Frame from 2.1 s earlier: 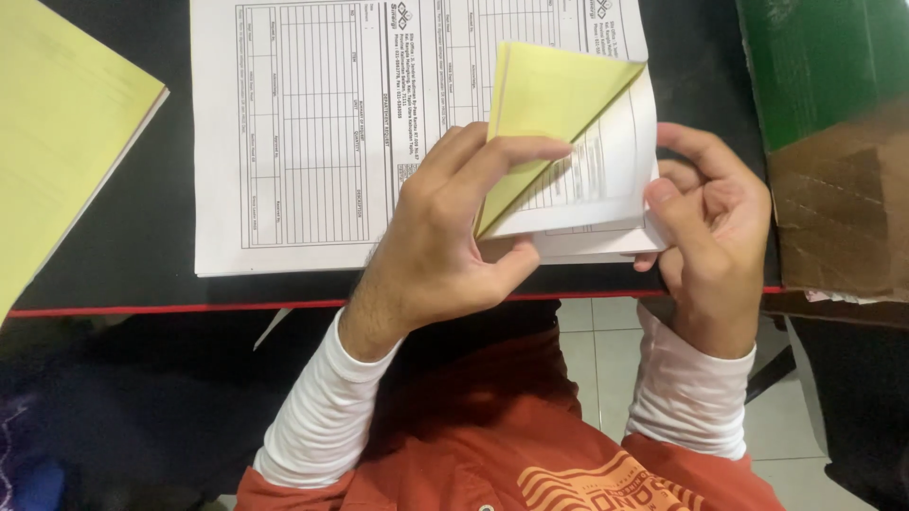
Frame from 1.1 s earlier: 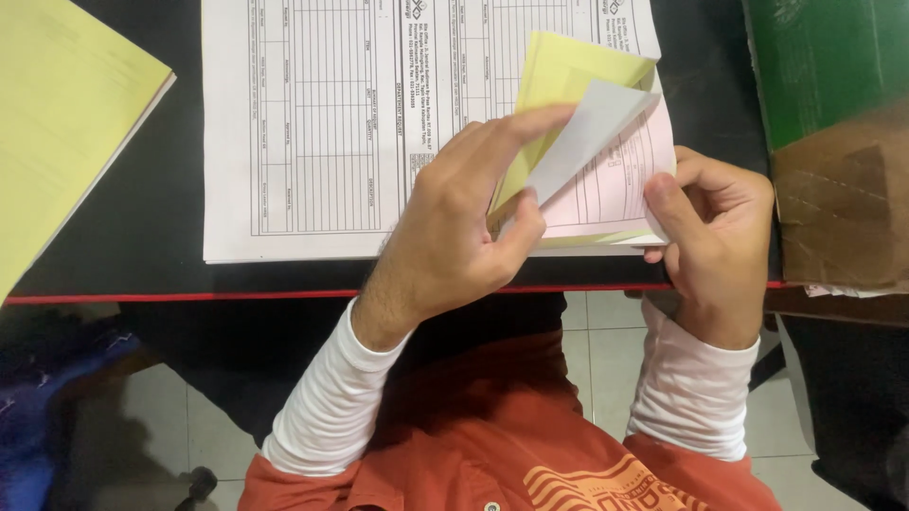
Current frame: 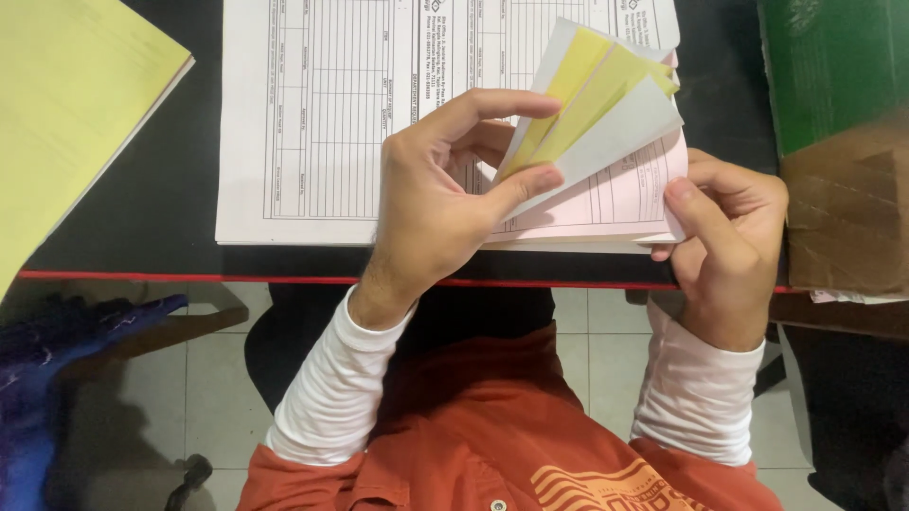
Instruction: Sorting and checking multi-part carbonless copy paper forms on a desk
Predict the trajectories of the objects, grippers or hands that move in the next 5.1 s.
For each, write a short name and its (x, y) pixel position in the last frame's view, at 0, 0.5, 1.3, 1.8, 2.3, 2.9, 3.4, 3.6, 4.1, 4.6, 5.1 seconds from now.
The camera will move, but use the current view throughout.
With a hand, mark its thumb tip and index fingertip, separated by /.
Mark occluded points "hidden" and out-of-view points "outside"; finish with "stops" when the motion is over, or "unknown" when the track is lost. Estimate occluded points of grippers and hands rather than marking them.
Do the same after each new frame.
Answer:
left hand: (568, 174)/(552, 109) (559, 159)/(553, 103) (565, 176)/(580, 122) (558, 178)/(601, 130) (567, 193)/(595, 133) (571, 162)/(565, 121) (581, 187)/(564, 177) (578, 178)/(561, 181) (572, 176)/(581, 125) (572, 185)/(575, 172) (568, 200)/(577, 155)
right hand: (673, 185)/(656, 207) (658, 175)/(661, 211) (681, 171)/(654, 191) (675, 188)/(648, 181) (686, 187)/(646, 180) (676, 182)/(656, 200) (676, 182)/(656, 196) (669, 187)/(652, 200) (664, 183)/(665, 225) (668, 184)/(659, 215) (664, 180)/(651, 210)

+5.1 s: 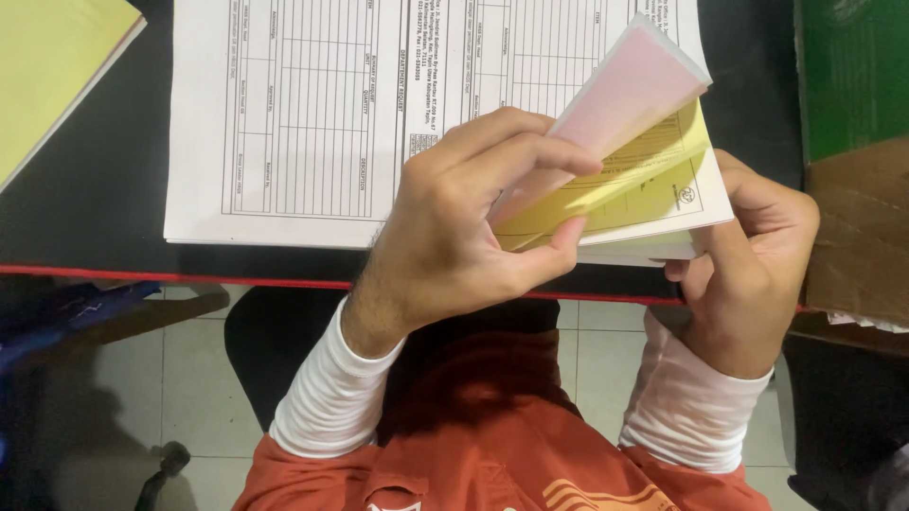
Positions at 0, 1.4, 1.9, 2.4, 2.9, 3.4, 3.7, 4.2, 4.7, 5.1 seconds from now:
stack of white, pink and yellow carbonless forms: (562, 114) (569, 118) (581, 126) (570, 122) (573, 116) (575, 105) (576, 123) (570, 123) (571, 115) (577, 117)
left hand: (573, 213)/(587, 162) (587, 187)/(566, 191) (608, 214)/(612, 186) (596, 199)/(574, 194) (584, 200)/(643, 131) (557, 226)/(615, 138) (590, 185)/(575, 184) (589, 181)/(566, 181) (561, 167)/(595, 151) (627, 255)/(608, 168)
right hand: (682, 192)/(664, 225) (681, 193)/(666, 205) (666, 193)/(662, 217) (688, 202)/(665, 220) (663, 218)/(715, 126) (693, 200)/(684, 167) (748, 198)/(660, 197) (682, 221)/(664, 189) (654, 208)/(736, 143) (673, 192)/(665, 220)

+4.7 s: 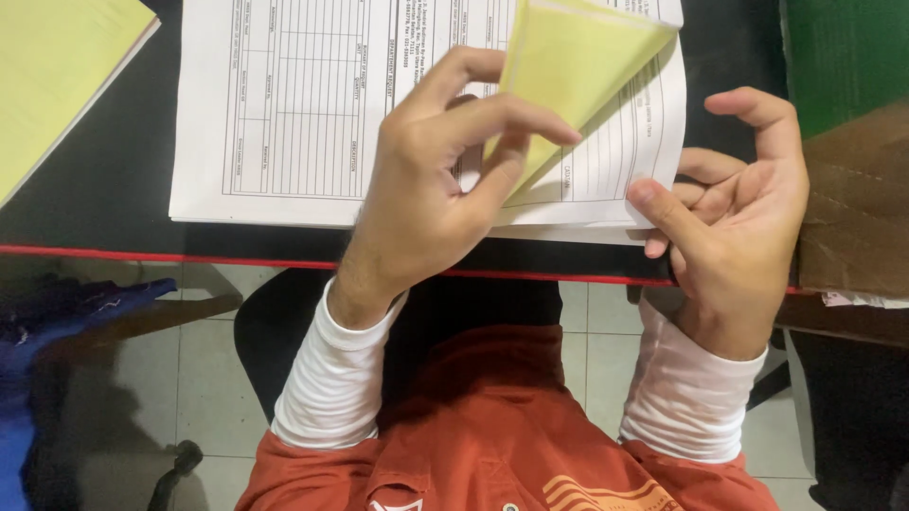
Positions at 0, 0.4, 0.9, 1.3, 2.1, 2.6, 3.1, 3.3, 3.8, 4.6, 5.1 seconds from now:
left hand: (532, 133)/(561, 113) (599, 219)/(576, 132) (575, 176)/(558, 144) (551, 148)/(534, 143) (573, 189)/(605, 125) (560, 182)/(578, 140) (561, 148)/(537, 156) (563, 149)/(528, 146) (594, 213)/(585, 148) (562, 149)/(543, 150) (574, 165)/(535, 162)
right hand: (633, 181)/(713, 115) (650, 163)/(645, 193) (683, 159)/(666, 211) (651, 165)/(655, 201) (637, 179)/(715, 75) (680, 156)/(649, 153) (637, 174)/(703, 109) (644, 162)/(661, 150) (658, 161)/(656, 200) (656, 171)/(649, 203) (651, 163)/(665, 205)

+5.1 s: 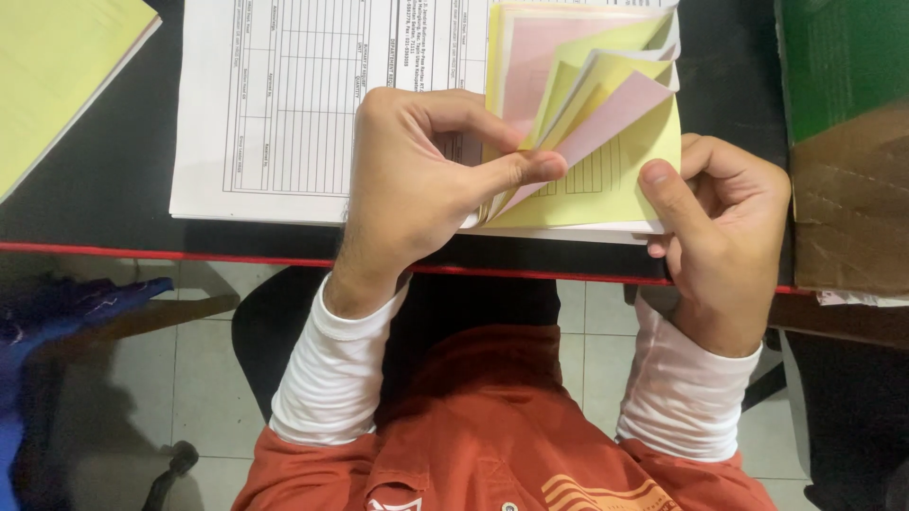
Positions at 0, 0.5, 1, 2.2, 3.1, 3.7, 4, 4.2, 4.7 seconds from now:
stack of white, pink and yellow carbonless forms: (545, 97) (546, 99) (546, 99) (544, 100) (557, 91) (552, 87) (550, 104) (552, 102) (516, 92)
left hand: (572, 163)/(534, 159) (572, 161)/(528, 161) (554, 133)/(528, 90) (571, 166)/(542, 169) (586, 177)/(610, 121) (533, 202)/(601, 103) (557, 159)/(551, 159) (561, 159)/(550, 157) (537, 133)/(555, 71)
right hand: (648, 161)/(661, 203) (651, 163)/(653, 188) (643, 156)/(660, 192) (684, 156)/(648, 233) (652, 164)/(655, 152) (662, 154)/(669, 215) (672, 154)/(651, 192) (660, 159)/(653, 187) (748, 151)/(656, 132)

